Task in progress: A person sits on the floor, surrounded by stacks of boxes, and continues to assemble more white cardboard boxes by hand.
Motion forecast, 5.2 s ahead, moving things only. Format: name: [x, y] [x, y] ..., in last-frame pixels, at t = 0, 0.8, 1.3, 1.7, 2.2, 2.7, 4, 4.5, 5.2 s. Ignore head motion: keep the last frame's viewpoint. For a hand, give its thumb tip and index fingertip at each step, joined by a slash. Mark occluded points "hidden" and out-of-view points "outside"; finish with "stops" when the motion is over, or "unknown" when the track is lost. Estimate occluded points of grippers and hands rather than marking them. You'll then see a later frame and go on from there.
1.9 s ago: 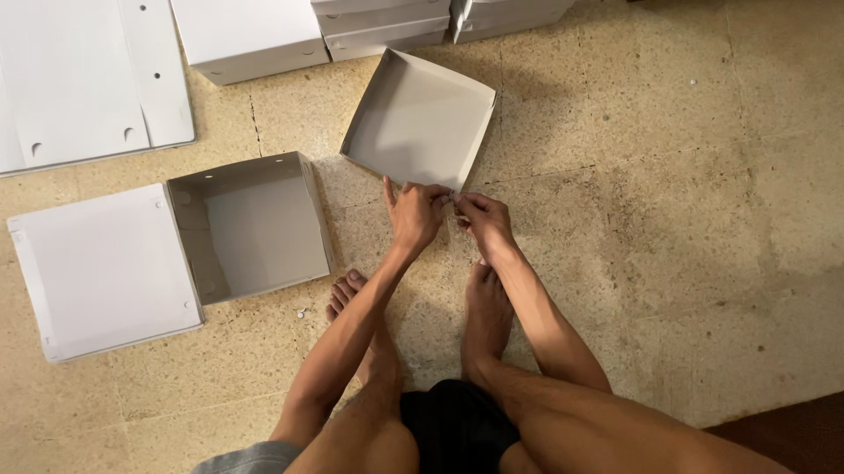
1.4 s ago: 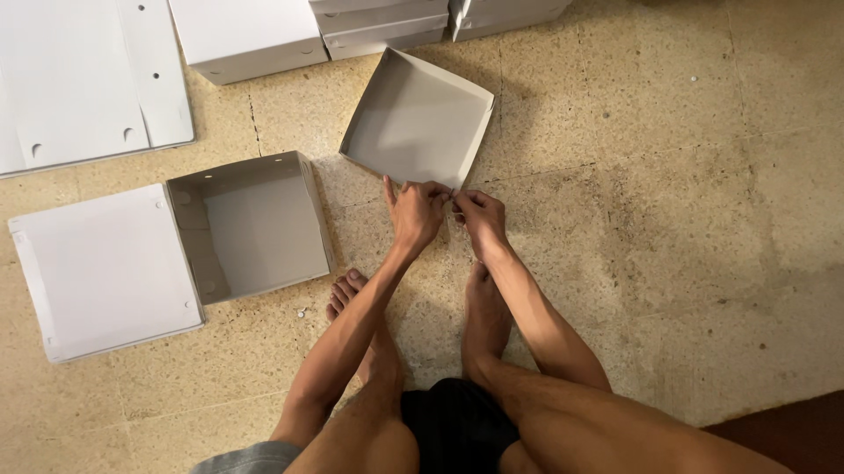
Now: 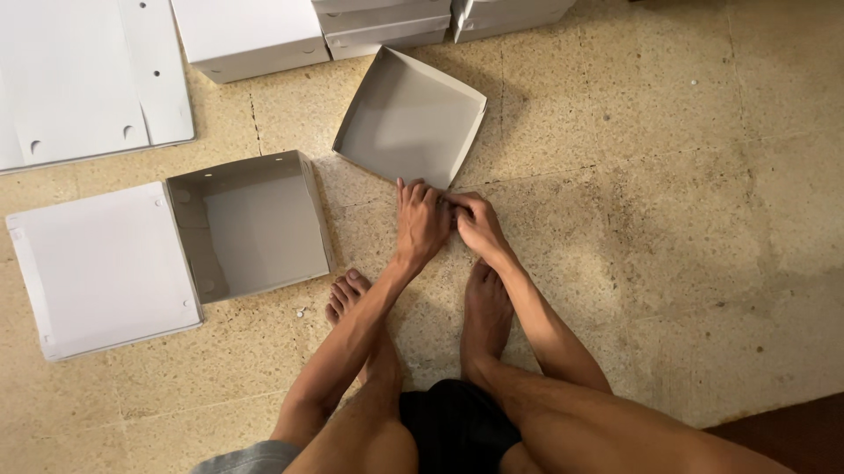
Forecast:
shallow white cardboard box lid: [410, 121] [469, 154] [474, 158] [475, 159] [475, 159] [476, 159] [471, 152] [468, 150] [454, 165]
left hand: [446, 205]/[440, 198] [416, 215]/[420, 207] [414, 214]/[415, 204] [409, 215]/[413, 205] [409, 214]/[415, 207] [408, 214]/[415, 208] [422, 212]/[415, 194] [421, 208]/[415, 192] [421, 176]/[378, 152]
right hand: [454, 209]/[438, 194] [423, 214]/[423, 214] [422, 211]/[427, 212] [421, 213]/[423, 213] [424, 208]/[422, 207] [420, 208]/[423, 209] [517, 213]/[515, 209] [514, 209]/[514, 207] [495, 176]/[517, 150]

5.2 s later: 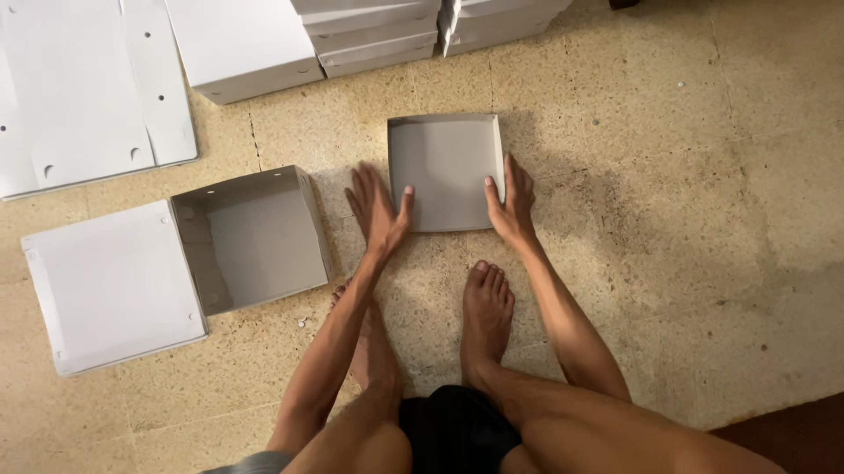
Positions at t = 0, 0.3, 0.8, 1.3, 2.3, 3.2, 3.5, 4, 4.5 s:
shallow white cardboard box lid: [446, 172] [440, 171] [443, 169] [432, 172] [430, 178] [406, 169] [395, 183] [425, 177] [392, 197]
deep white cardboard box base: [251, 238] [251, 238] [251, 238] [251, 238] [251, 238] [251, 238] [251, 238] [342, 214] [375, 208]
left hand: [413, 185]/[371, 163] [421, 184]/[387, 159] [397, 134]/[362, 100] [370, 121]/[381, 112] [370, 124]/[379, 120] [388, 192]/[367, 165] [291, 212]/[280, 196] [373, 212]/[362, 189] [345, 223]/[325, 205]
right hand: [486, 182]/[507, 157] [477, 177]/[492, 152] [488, 138]/[512, 106] [475, 112]/[466, 102] [471, 124]/[466, 111] [447, 143]/[411, 163] [460, 144]/[439, 141] [484, 135]/[464, 137] [442, 144]/[440, 147]

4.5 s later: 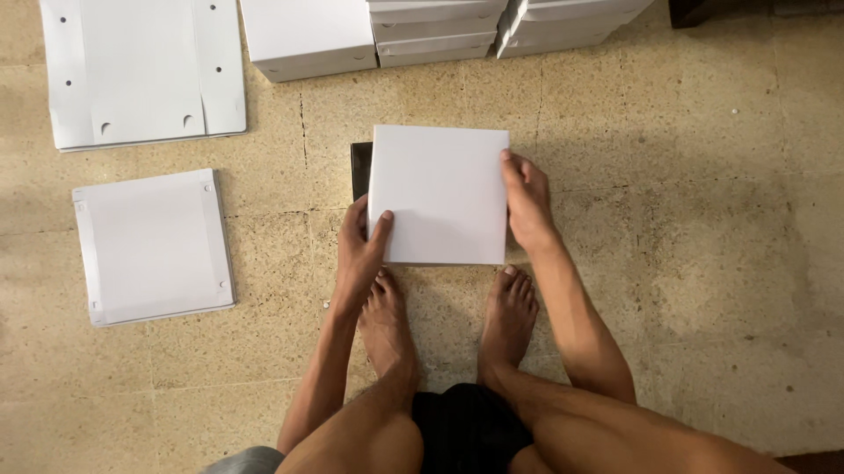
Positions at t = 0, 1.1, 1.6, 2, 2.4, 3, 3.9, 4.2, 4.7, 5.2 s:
shallow white cardboard box lid: [439, 195] [397, 190] [404, 195] [404, 191] [404, 193] [406, 192] [400, 186] [360, 180] outside outside
deep white cardboard box base: [415, 204] [397, 203] [406, 207] [406, 203] [406, 204] [407, 201] [403, 199] [365, 195] [246, 68] [306, 38]
left hand: [392, 215]/[372, 196] [367, 220]/[333, 204] [363, 241]/[348, 237] [359, 238]/[337, 227] [353, 223]/[338, 213] [345, 139]/[339, 131] [361, 224]/[325, 237] [344, 210]/[306, 230] [186, 19]/[167, 65] outside/[224, 43]
right hand: [496, 148]/[491, 150] [441, 194]/[453, 162] [463, 218]/[468, 210] [460, 231]/[467, 199] [466, 208]/[480, 195] [449, 135]/[458, 135] [439, 180]/[451, 170] [442, 196]/[449, 177] [469, 220]/[475, 196] [464, 226]/[469, 201]

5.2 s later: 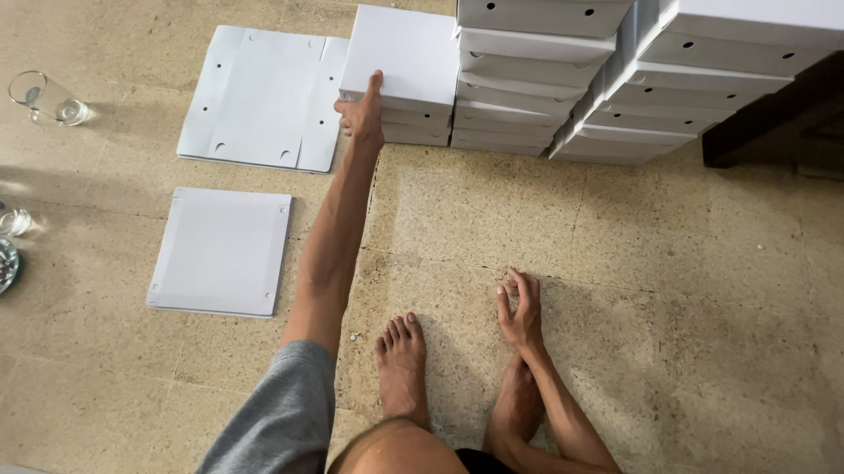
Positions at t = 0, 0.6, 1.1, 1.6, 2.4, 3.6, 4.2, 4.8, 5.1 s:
die-cut cardboard box blank with holes: [266, 97] [266, 97] [266, 97] [249, 102] [257, 99] hidden [390, 184] [459, 273] [462, 276]
left hand: [379, 73]/[341, 106] [332, 161]/[311, 149] [330, 174]/[308, 162] [327, 172]/[309, 159] [313, 159]/[313, 150] unknown
right hand: [501, 290]/[508, 270] [497, 291]/[508, 274] [496, 294]/[503, 275] [494, 295]/[501, 276] [493, 296]/[501, 276] [500, 296]/[505, 277] [526, 270]/[515, 258] [533, 252]/[525, 256] [540, 256]/[534, 266]

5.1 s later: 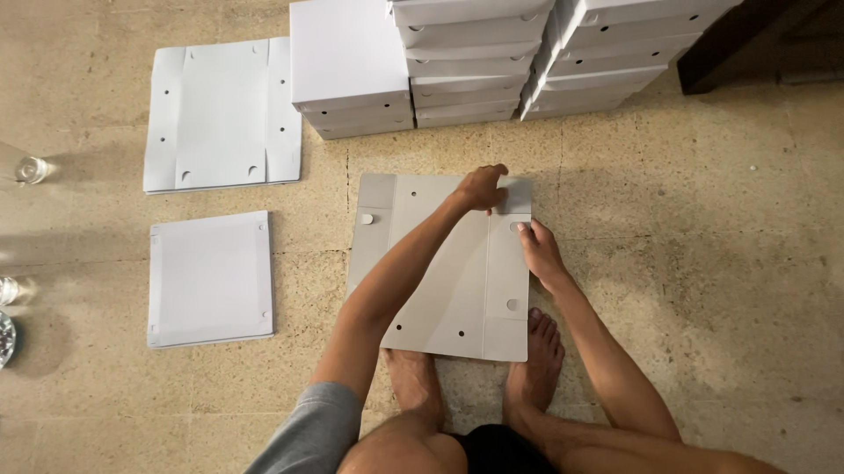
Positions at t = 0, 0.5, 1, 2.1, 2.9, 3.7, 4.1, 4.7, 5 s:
die-cut cardboard box blank with holes: [442, 266] [442, 257] [441, 269] [433, 267] [428, 267] [419, 259] [423, 253] [429, 246] [426, 244]
left hand: [503, 192]/[507, 171] [509, 188]/[506, 189] [491, 207]/[477, 210] [497, 225]/[495, 227] [496, 231]/[496, 228] [495, 239]/[493, 216] [502, 228]/[495, 211] [496, 339]/[481, 294] [469, 305]/[461, 311]
right hand: [521, 228]/[517, 239] [527, 222]/[518, 235] [519, 221]/[516, 234] [505, 220]/[511, 234] [506, 224]/[503, 233] [498, 225]/[490, 229] [516, 218]/[503, 215] [499, 276]/[506, 298] [495, 279]/[501, 294]

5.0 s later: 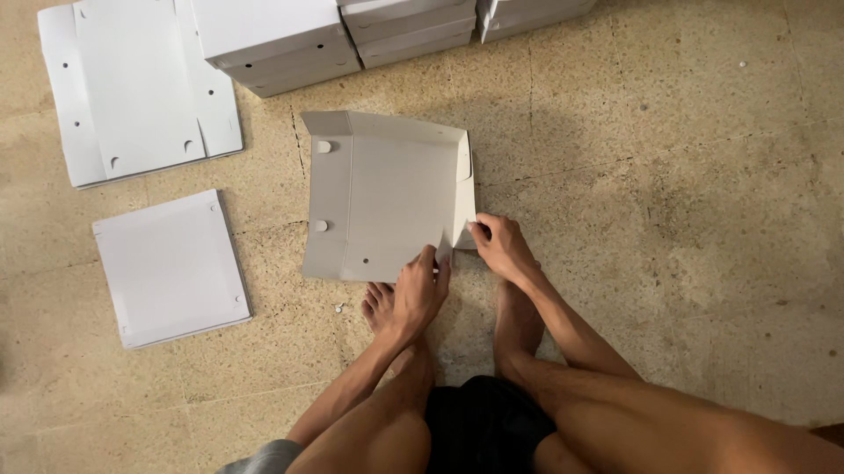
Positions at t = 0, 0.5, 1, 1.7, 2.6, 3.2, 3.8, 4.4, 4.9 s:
die-cut cardboard box blank with holes: [392, 200] [385, 183] [382, 184] [381, 193] [371, 198] [368, 199] [376, 200] [369, 194] [403, 190]
left hand: [446, 259]/[439, 266] [445, 218]/[445, 224] [442, 223]/[442, 231] [455, 230]/[450, 240] [444, 229]/[441, 230] [442, 230]/[445, 223] [393, 217]/[375, 205] [328, 231]/[285, 248] [344, 221]/[330, 186]
right hand: [472, 227]/[480, 242] [448, 230]/[453, 225] [450, 233]/[453, 221] [450, 226]/[455, 217] [450, 235]/[445, 225] [450, 234]/[448, 224] [458, 230]/[465, 204] [434, 250]/[456, 242] [487, 174]/[501, 156]

